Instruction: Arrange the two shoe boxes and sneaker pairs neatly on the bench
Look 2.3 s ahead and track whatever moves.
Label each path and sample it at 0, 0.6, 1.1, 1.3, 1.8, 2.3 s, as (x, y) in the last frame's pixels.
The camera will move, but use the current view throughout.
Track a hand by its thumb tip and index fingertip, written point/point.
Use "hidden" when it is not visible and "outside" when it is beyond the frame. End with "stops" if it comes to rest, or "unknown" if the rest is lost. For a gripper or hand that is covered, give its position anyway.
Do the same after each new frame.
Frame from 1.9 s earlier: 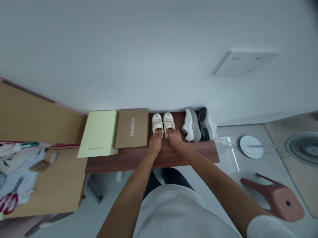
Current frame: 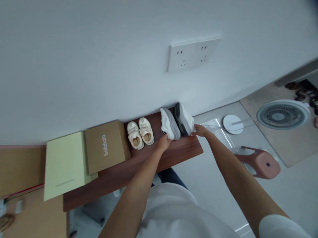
left hand: (171, 140)/(169, 139) (172, 140)/(173, 138) (174, 141)/(173, 138) (174, 141)/(174, 138) (177, 138)/(177, 136) (178, 139)/(178, 136)
right hand: (192, 136)/(194, 132) (193, 133)/(193, 131) (186, 137)/(185, 135) stops

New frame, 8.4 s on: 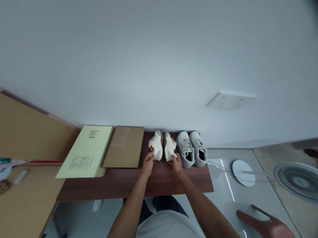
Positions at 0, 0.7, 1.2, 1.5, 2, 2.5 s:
white sneaker with grey sole: (185, 149) (187, 148) (192, 149) (187, 148) (188, 151) (188, 151)
white sneaker with grey sole: (199, 148) (204, 148) (208, 149) (203, 149) (207, 149) (199, 157)
left hand: (153, 154)/(154, 154) (187, 167)/(182, 158) (188, 158)/(187, 158) (181, 158)/(180, 157) (174, 177)/(173, 177) (88, 192)/(92, 187)

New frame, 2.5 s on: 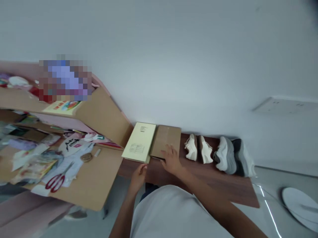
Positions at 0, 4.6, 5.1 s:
left hand: (146, 167)/(148, 165) (129, 151)/(129, 145) unknown
right hand: (161, 162)/(160, 152) (130, 151)/(139, 144) (135, 151)/(143, 145)

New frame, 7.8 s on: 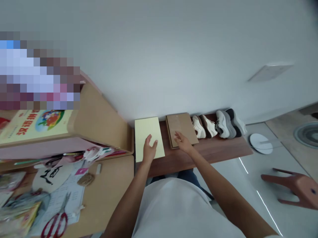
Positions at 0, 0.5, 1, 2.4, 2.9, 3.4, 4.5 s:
left hand: (156, 141)/(150, 136) (173, 136)/(165, 133) (174, 134)/(171, 135) (180, 138)/(175, 135) (181, 140)/(173, 137) (171, 143)/(171, 145) unknown
right hand: (173, 137)/(174, 132) (190, 133)/(192, 126) (189, 134)/(192, 127) unknown

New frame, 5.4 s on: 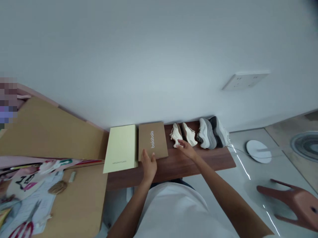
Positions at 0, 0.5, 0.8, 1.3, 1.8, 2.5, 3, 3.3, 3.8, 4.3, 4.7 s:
left hand: (153, 154)/(146, 147) (182, 149)/(177, 141) (180, 150)/(173, 143) (179, 148)/(176, 145) (180, 148)/(179, 144) (178, 146)/(179, 143) (177, 145)/(178, 145) (177, 146)/(178, 145) (199, 146)/(200, 140) (204, 149)/(202, 145) (206, 147)/(205, 144)
right hand: (176, 146)/(176, 141) (196, 143)/(195, 138) (194, 145)/(193, 138) (194, 147)/(193, 142) (195, 146)/(192, 142) (191, 145)/(187, 141) (188, 145)/(183, 141) (188, 145)/(183, 142) (209, 141)/(207, 136) (225, 148)/(225, 142) (226, 143)/(227, 142)

